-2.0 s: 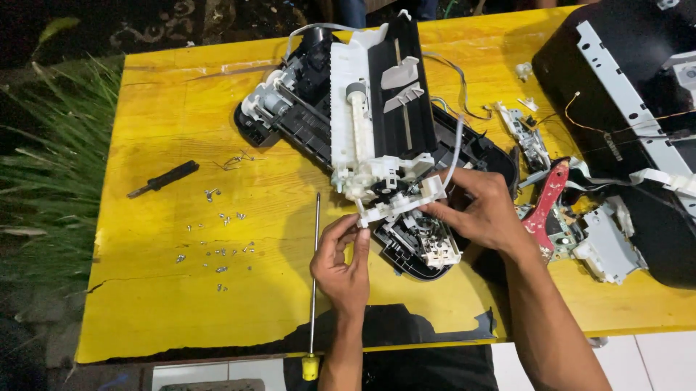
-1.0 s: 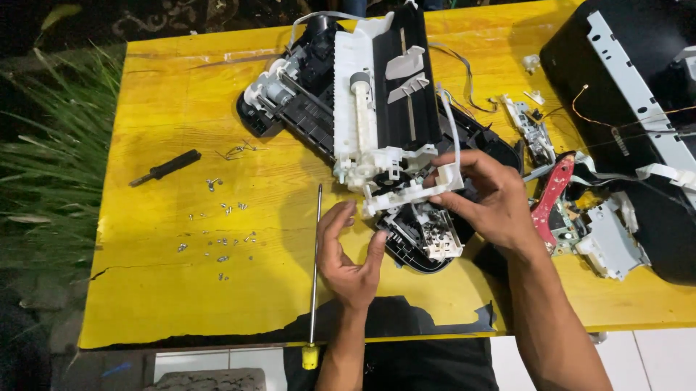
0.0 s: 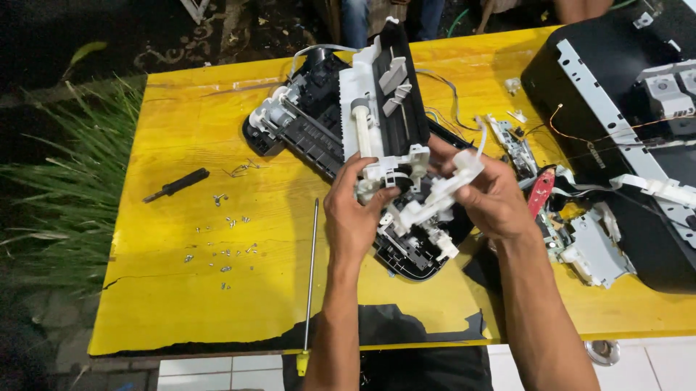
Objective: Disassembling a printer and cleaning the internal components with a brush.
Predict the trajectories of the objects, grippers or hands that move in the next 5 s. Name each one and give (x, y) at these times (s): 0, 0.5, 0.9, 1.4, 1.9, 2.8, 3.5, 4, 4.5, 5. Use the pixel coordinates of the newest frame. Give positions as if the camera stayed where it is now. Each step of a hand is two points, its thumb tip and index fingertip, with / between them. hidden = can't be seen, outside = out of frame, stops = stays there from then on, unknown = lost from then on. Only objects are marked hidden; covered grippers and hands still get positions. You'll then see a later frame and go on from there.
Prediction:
white plastic pump bracket with tube: (442, 193) (460, 161) (460, 165) (455, 169) (459, 172) (456, 176) stops
left hand: (395, 188)/(373, 160) (393, 191)/(374, 165) (361, 195)/(352, 175) (371, 204)/(362, 177) (381, 208)/(375, 198) (365, 200)/(353, 187) (360, 201)/(352, 186) (348, 206)/(353, 183) (346, 204)/(351, 189) (341, 205)/(326, 181)
right hand: (451, 193)/(441, 166) (489, 163)/(477, 148) (487, 157)/(488, 126) (483, 168)/(489, 141) (492, 171)/(491, 147) (488, 169)/(486, 147) (472, 170)/(474, 144) stops

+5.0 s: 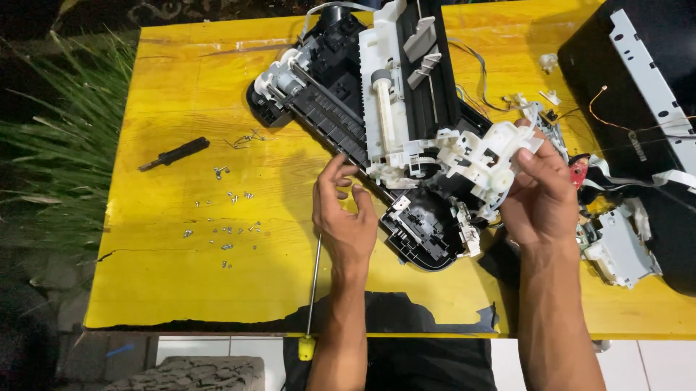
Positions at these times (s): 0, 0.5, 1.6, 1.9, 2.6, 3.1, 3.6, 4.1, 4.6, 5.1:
white plastic pump bracket with tube: (485, 160) (483, 160) (478, 159) (507, 190) (496, 228) (492, 223) (481, 221) (489, 221) stops
left hand: (354, 187)/(340, 160) (367, 194)/(355, 160) (370, 194)/(363, 161) (383, 198)/(382, 171) (453, 248)/(454, 202) (470, 249)/(456, 229) (476, 254)/(449, 239) (439, 234)/(434, 206) (460, 271)/(436, 215) (480, 288)/(439, 219)
right hand: (514, 158)/(517, 127) (514, 157)/(517, 126) (507, 162)/(509, 129) (506, 195)/(514, 142) (505, 231)/(498, 174) (483, 221)/(482, 169) (491, 244)/(498, 222) (500, 244)/(506, 225) (519, 249)/(515, 224) (506, 233)/(511, 211)

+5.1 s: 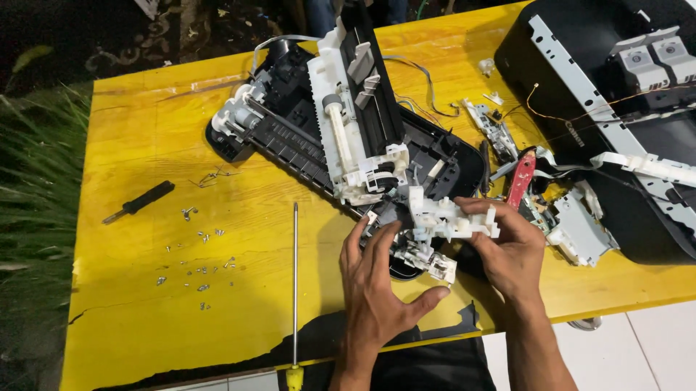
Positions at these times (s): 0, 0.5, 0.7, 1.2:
white plastic pump bracket with tube: (448, 218) (435, 210) (427, 206) (415, 198)
small ink capping station assembly: (425, 258) (407, 247) (400, 254) (349, 270)
left hand: (444, 288)/(400, 227) (415, 254)/(395, 241) (403, 261)/(380, 239) (338, 268)/(343, 239)
right hand: (464, 231)/(466, 209) (441, 221)/(447, 198) (438, 214)/(441, 195) (427, 205)/(432, 186)

